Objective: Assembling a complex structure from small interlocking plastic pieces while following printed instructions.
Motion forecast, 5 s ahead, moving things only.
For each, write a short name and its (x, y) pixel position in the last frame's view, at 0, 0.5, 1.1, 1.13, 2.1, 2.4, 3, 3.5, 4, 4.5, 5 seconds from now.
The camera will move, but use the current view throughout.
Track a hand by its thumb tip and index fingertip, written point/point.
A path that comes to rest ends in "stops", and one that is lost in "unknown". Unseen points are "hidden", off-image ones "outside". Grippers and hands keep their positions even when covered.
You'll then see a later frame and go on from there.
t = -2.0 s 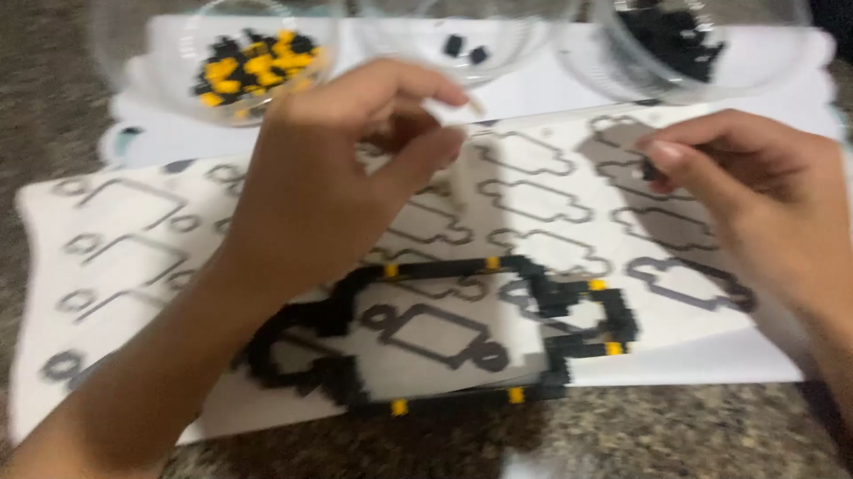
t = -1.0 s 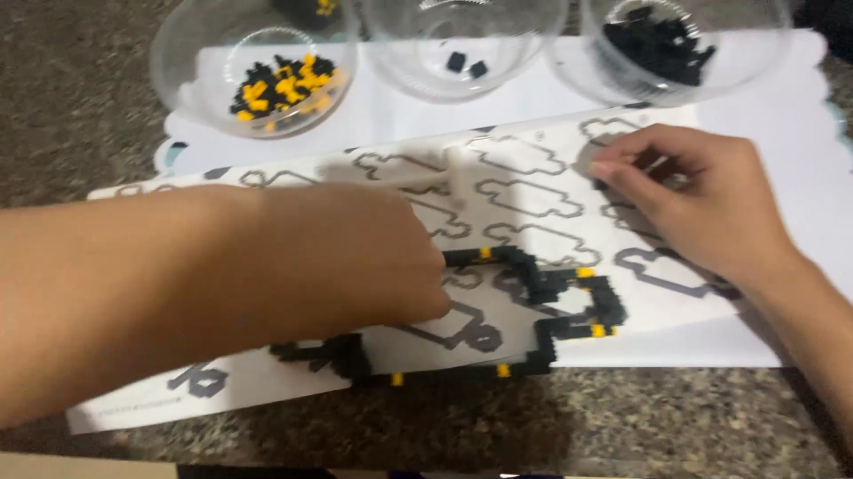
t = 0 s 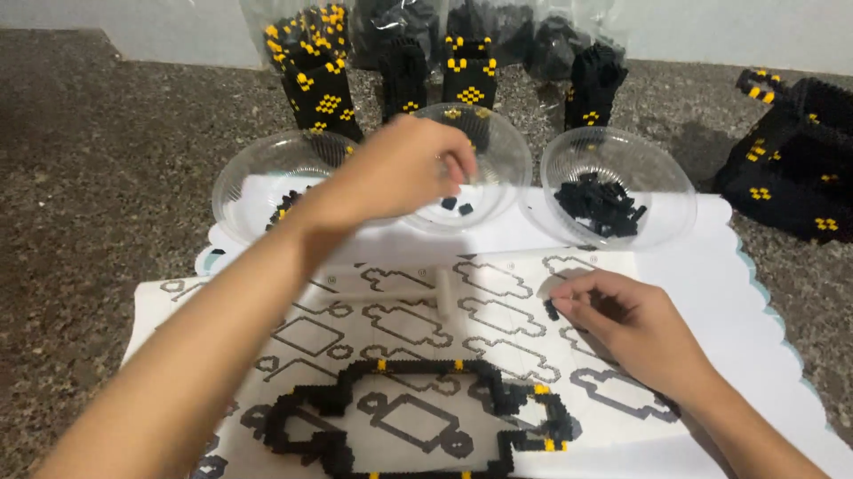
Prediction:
black and yellow brick frame: (420, 419) (420, 419) (420, 419) (420, 419) (420, 419) (420, 419) (420, 419) (420, 419) (420, 419) (413, 415) (413, 396)
small black brick: (465, 209) hidden hidden hidden (455, 232) (446, 242) hidden hidden (485, 399) (481, 396) (471, 387)
left hand: (452, 184)/(475, 182) (441, 159)/(486, 166) (547, 368)/(580, 361) (548, 367)/(579, 359) (450, 240)/(455, 227) (468, 266)/(464, 240) (465, 319)/(461, 306) (473, 333)/(475, 318) (483, 401)/(492, 383) (480, 408)/(471, 398) (464, 407)/(465, 383)
right hand: (560, 305)/(549, 302) (572, 294)/(559, 287) (564, 353)/(554, 379) (565, 351)/(554, 378) (555, 224)/(547, 204) (602, 269)/(589, 262) (569, 293)/(561, 279) (549, 343)/(532, 306) (519, 406)/(492, 328) (532, 419)/(497, 314) (574, 349)/(536, 303)

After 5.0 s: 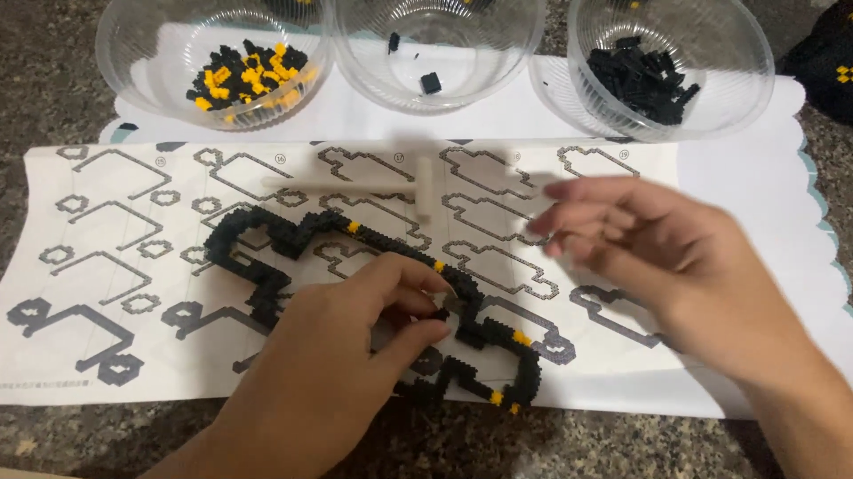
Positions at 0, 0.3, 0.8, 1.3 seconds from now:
left hand: (437, 327)/(442, 300) (444, 332)/(420, 310) (453, 332)/(408, 328) (455, 327)/(409, 337)
right hand: (585, 262)/(541, 201) (529, 283)/(497, 243) (509, 309)/(491, 254) (508, 312)/(486, 252)

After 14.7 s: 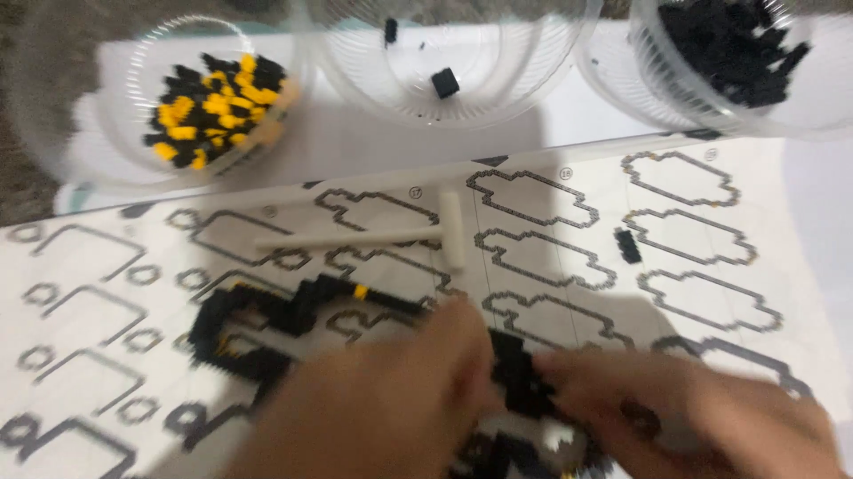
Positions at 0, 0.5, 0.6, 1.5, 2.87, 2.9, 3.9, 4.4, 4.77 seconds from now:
black and yellow brick frame: (393, 386) (406, 374) (409, 375) (411, 372) (413, 371) (413, 371) (399, 405) (411, 452) outside
small white mallet: (389, 236) (400, 245) (396, 245) (504, 331) (393, 227) (394, 225) (368, 256) stops
long black brick: (628, 246) (628, 246) (628, 246) (628, 246) (628, 246) (628, 246) (631, 253) (633, 257) (580, 306)
left hand: (493, 387)/(466, 384) (376, 247)/(407, 226) (374, 246)/(420, 247) (507, 360)/(483, 348) (405, 229)/(396, 196) (407, 229)/(397, 199) (493, 370)/(535, 339) (515, 391)/(546, 338) (557, 402)/(614, 388)

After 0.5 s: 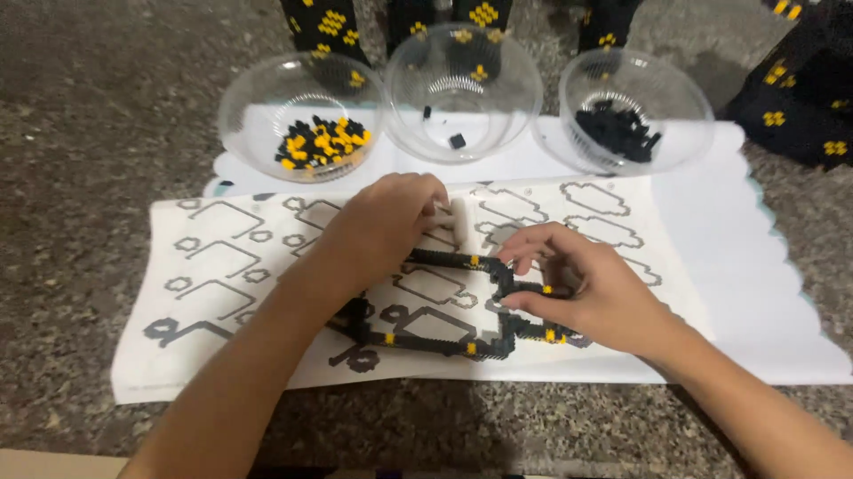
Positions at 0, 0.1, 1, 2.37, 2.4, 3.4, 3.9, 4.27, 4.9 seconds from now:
black and yellow brick frame: (433, 302) (436, 301) (436, 301) (437, 302) (437, 302) (433, 308) (444, 317) (446, 305) (446, 305)
small white mallet: (433, 222) (435, 213) (497, 238) (427, 211) (428, 210) (415, 219) stops
long black brick: (570, 232) (570, 232) (570, 232) (570, 232) (570, 232) (568, 232) (568, 232) (541, 265) (537, 270)
left hand: (422, 217)/(440, 208) (427, 208)/(450, 213) (499, 245)/(487, 246) (439, 209)/(434, 193) (440, 210)/(434, 195) (490, 283)/(513, 256) (503, 284)/(518, 247) (522, 254)/(543, 228) (531, 254)/(533, 245)
right hand: (507, 303)/(504, 258) (508, 301)/(505, 252) (503, 286)/(511, 233) (607, 200)/(604, 195) (606, 205)/(602, 198) (611, 207)/(601, 194) (589, 237)/(572, 211) (563, 262)/(557, 235) (563, 290)/(563, 235)

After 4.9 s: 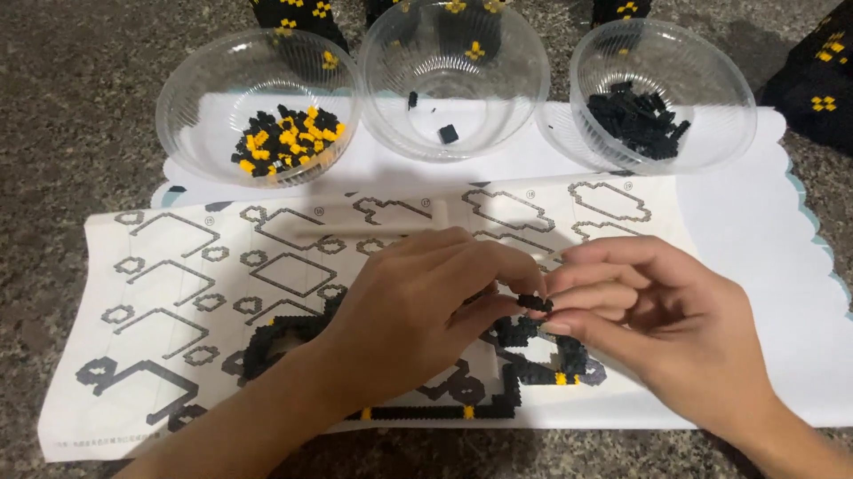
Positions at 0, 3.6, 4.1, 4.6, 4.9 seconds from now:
black and yellow brick frame: (416, 359) (419, 306) (422, 306) (416, 319) (405, 348)
long black brick: (534, 303) (504, 294) (506, 296) hidden hidden
left hand: (526, 295)/(529, 286) (497, 284)/(499, 275) (502, 284)/(505, 274) (502, 316)/(502, 269) (421, 234)/(415, 209)

